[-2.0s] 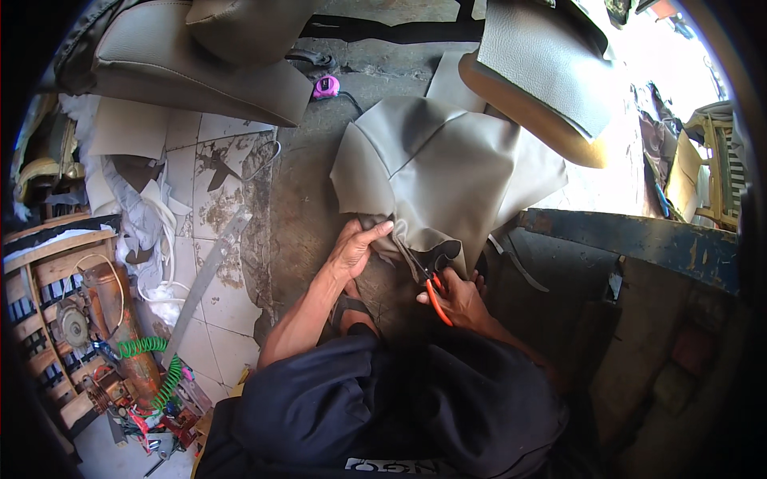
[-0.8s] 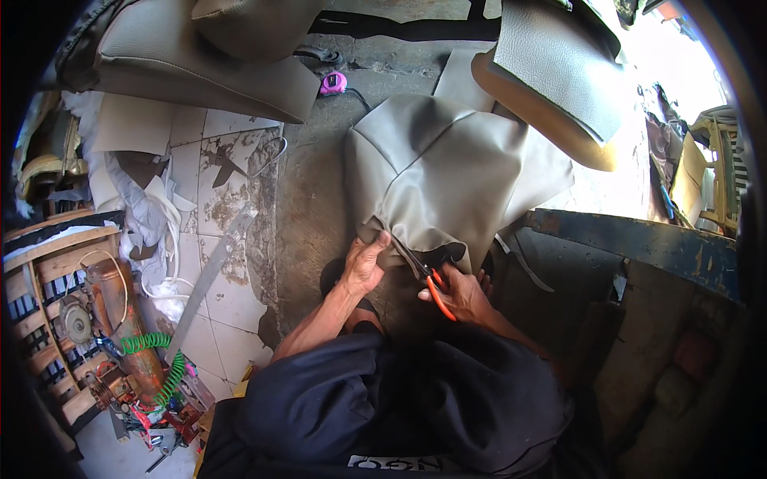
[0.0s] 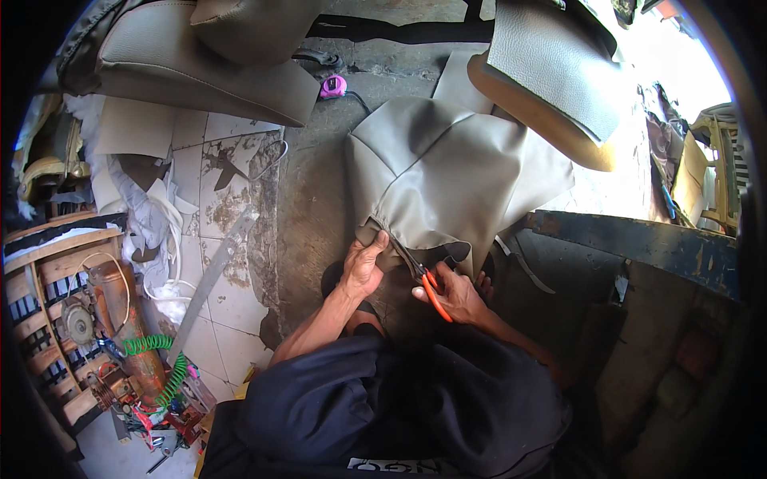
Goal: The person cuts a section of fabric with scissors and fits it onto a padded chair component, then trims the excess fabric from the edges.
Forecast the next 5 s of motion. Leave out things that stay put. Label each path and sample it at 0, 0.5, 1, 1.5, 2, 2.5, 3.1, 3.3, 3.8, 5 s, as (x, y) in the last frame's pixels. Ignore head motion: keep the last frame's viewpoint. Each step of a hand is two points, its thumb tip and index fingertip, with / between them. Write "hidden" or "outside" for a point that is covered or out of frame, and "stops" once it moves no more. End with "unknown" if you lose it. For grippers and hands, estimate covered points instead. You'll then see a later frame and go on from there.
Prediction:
orange-handled scissors: (423, 277) (417, 274) (415, 271) (412, 267) (403, 268) (391, 266) (392, 278) (382, 272) (377, 270) (361, 261)
large grey vinyl sheet: (455, 170) (450, 171) (445, 172) (440, 174) (434, 177) (431, 177) stops
small gathered vinyl piece: (373, 235) (374, 242) (372, 249) (367, 253) (342, 245) (333, 249) (332, 250) (335, 252) (326, 253) (304, 248)
left hand: (384, 232)/(387, 226) (385, 238)/(390, 233) (372, 225)/(376, 218) (364, 231)/(369, 218) (343, 232)/(347, 217) (334, 238)/(336, 220) (336, 236)/(335, 223) (342, 240)/(340, 226) (333, 242)/(327, 226) (316, 244)/(319, 241)
right hand: (416, 294)/(436, 283) (409, 286)/(433, 281) (408, 288)/(433, 280) (406, 284)/(427, 271) (396, 285)/(404, 281) (385, 282)/(397, 276) (386, 293)/(398, 292) (377, 286)/(389, 286) (372, 281)/(379, 285) (355, 279)/(369, 268)

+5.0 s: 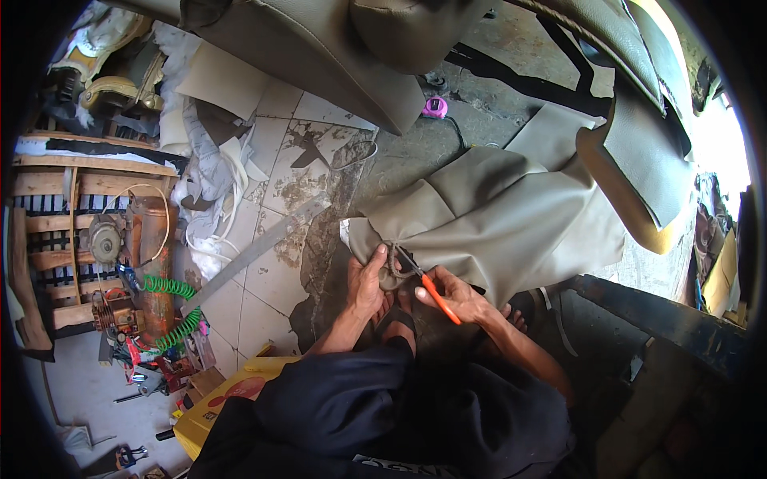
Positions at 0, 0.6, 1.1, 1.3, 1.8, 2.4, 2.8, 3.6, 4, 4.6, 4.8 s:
orange-handled scissors: (423, 277) (421, 266) (414, 263) (414, 260) (424, 250) (605, 259) (631, 288) (529, 307) (523, 314) stops
large grey vinyl sheet: (503, 222) (516, 217) (515, 216) (516, 214) (531, 206) stops
small gathered vinyl piece: (372, 249) (368, 243) (370, 242) (368, 241) (375, 248) (490, 259) (508, 240) (493, 215) (491, 219) stops
left hand: (385, 249)/(387, 246) (383, 246)/(386, 245) (388, 246)/(391, 245) (385, 245)/(392, 246) (388, 253)/(392, 248) (424, 265)/(417, 241) (420, 180)/(412, 165) (509, 263)/(511, 261) (506, 266)/(501, 259) (504, 273)/(499, 263) (504, 274)/(500, 264)
right hand: (415, 292)/(426, 286) (417, 271)/(418, 277) (408, 272)/(410, 272) (406, 276)/(415, 274) (414, 267)/(425, 264) (552, 258)/(589, 236) (587, 280)/(612, 273) (516, 315)/(520, 315) (513, 321)/(517, 320) (508, 318)/(511, 319) (507, 320)/(510, 323)

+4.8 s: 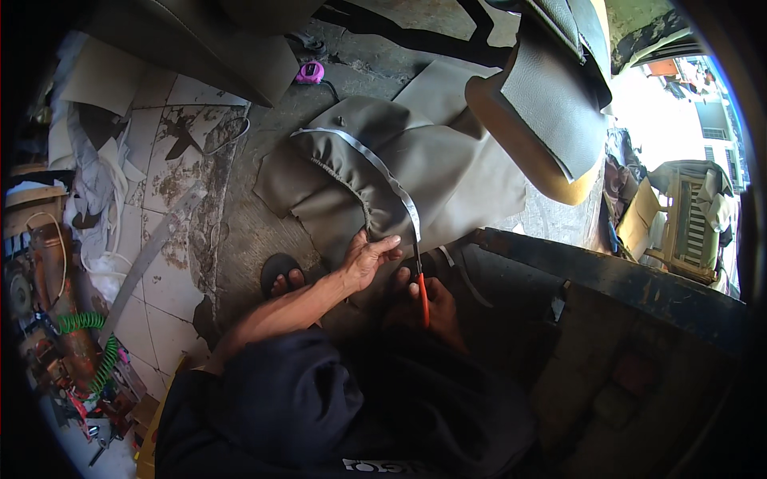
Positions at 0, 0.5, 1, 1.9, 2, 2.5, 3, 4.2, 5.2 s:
orange-handled scissors: (421, 275) (414, 270) (412, 270) (405, 264) (403, 264) (400, 272) (396, 270) stops
small gathered vinyl piece: (370, 184) (365, 190) (362, 200) (357, 211) (358, 212) (356, 217) (356, 223) (356, 238) (348, 257)
left hand: (396, 238)/(391, 228) (390, 250)/(384, 231) (383, 258)/(377, 237) (372, 264)/(367, 240) (365, 236)/(360, 222) (374, 226)/(372, 221) (375, 240)/(372, 227) (372, 271)/(370, 236) (344, 263)/(358, 235)
right hand: (409, 285)/(413, 286) (404, 275)/(411, 278) (401, 277)/(410, 279) (396, 271)/(406, 273) (396, 274)/(405, 277) (391, 279)/(398, 284) (389, 279)/(394, 285) (384, 274)/(389, 273) (386, 278)/(391, 275)

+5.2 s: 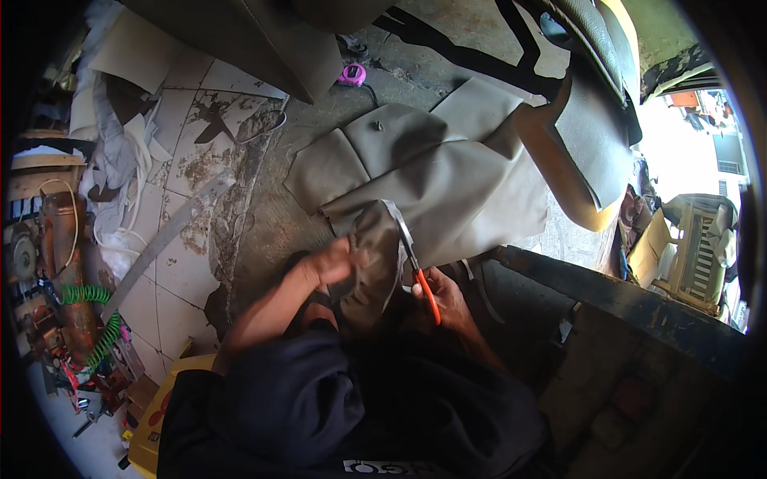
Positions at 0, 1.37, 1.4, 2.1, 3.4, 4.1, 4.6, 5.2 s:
orange-handled scissors: (419, 274) (418, 269) (420, 268) (420, 267) (475, 303) (493, 321) stops
small gathered vinyl piece: (376, 261) (382, 221) (383, 221) (387, 226) (368, 227) (337, 218) (344, 212) (357, 207)
thin white-backed vinyl strip: hidden hidden hidden hidden (416, 223) (430, 234) (456, 245) (476, 187)
left hand: (373, 266)/(387, 241) (387, 225)/(384, 195) (389, 227)/(387, 196) (389, 244)/(392, 204) (369, 244)/(375, 212) (324, 199)/(339, 189) (317, 184)/(339, 176) (349, 205)/(365, 197)
right hand: (411, 285)/(415, 284) (406, 284)/(415, 276) (407, 284)/(415, 275) (405, 282)/(412, 272) (468, 295)/(475, 296) (458, 279)/(464, 271) (437, 292)/(441, 287) (391, 224)/(399, 207)

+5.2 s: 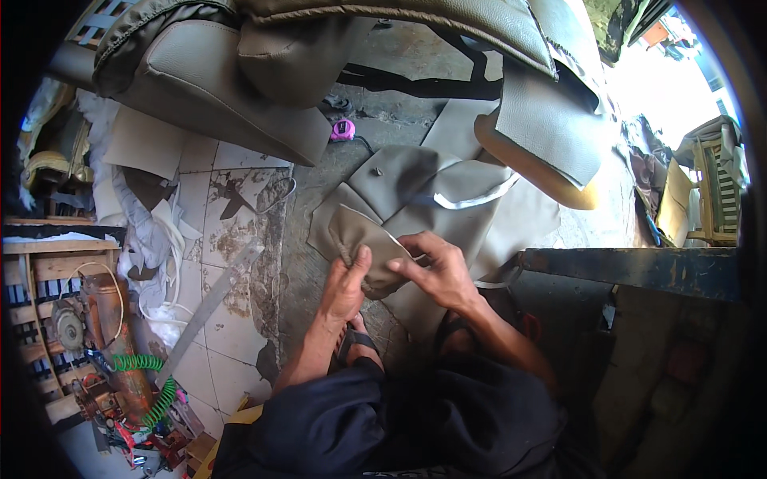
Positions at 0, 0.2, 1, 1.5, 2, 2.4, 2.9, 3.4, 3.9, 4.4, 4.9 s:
large grey vinyl sheet: (446, 210) (446, 210) (446, 210) (446, 210) (446, 210) (446, 210) (446, 210) (446, 210) (446, 210) (416, 215) (399, 224)
small gathered vinyl piece: (369, 249) (372, 246) (320, 256) (330, 251) (296, 254) (344, 259) (341, 242) (342, 248) (373, 253) (344, 268) (336, 249)
left hand: (361, 249)/(376, 239) (384, 251)/(388, 248) (297, 246)/(314, 252) (319, 256)/(329, 233) (279, 244)/(286, 236) (293, 268)/(340, 226) (357, 247)/(351, 226) (296, 243)/(315, 226) (378, 251)/(377, 236) (350, 266)/(345, 253) (332, 270)/(337, 254)
right hand: (402, 257)/(407, 240) (404, 246)/(408, 241) (415, 251)/(412, 246) (369, 259)/(367, 249) (439, 230)/(437, 221) (381, 249)/(382, 242) (421, 224)/(420, 222) (390, 253)/(396, 223) (399, 247)/(404, 243) (483, 217)/(491, 221) (393, 290)/(395, 277)

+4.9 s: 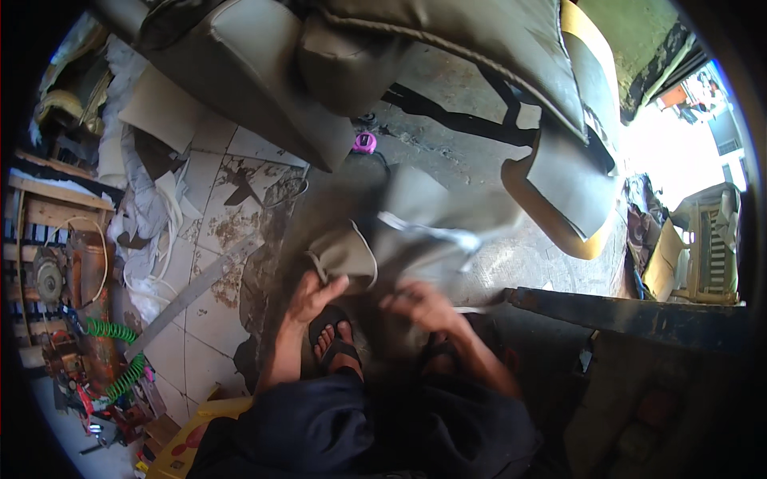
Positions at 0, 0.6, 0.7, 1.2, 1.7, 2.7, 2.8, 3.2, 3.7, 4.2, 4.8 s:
large grey vinyl sheet: (419, 245) (228, 265) stops
small gathered vinyl piece: (344, 257) (129, 257) (167, 250) (343, 270) (392, 290) (405, 269) (408, 269) (390, 265) (345, 258) (353, 240) (282, 224)
left hand: (337, 277)/(343, 262) (151, 242)/(146, 244) (184, 240)/(184, 238) (350, 283)/(340, 257) (381, 318)/(385, 280) (406, 294)/(417, 268) (398, 288)/(413, 266) (393, 278)/(391, 291) (348, 278)/(355, 285) (341, 243)/(353, 231) (275, 233)/(281, 222)
right hand: (391, 306)/(393, 294) (424, 282)/(421, 264) (465, 272)/(465, 255) (547, 225)/(579, 199) (447, 292)/(445, 274) (434, 285)/(430, 265) (433, 284)/(431, 268) (432, 265)/(432, 262) (436, 259)/(430, 252) (395, 294)/(404, 295) (501, 256)/(516, 249)

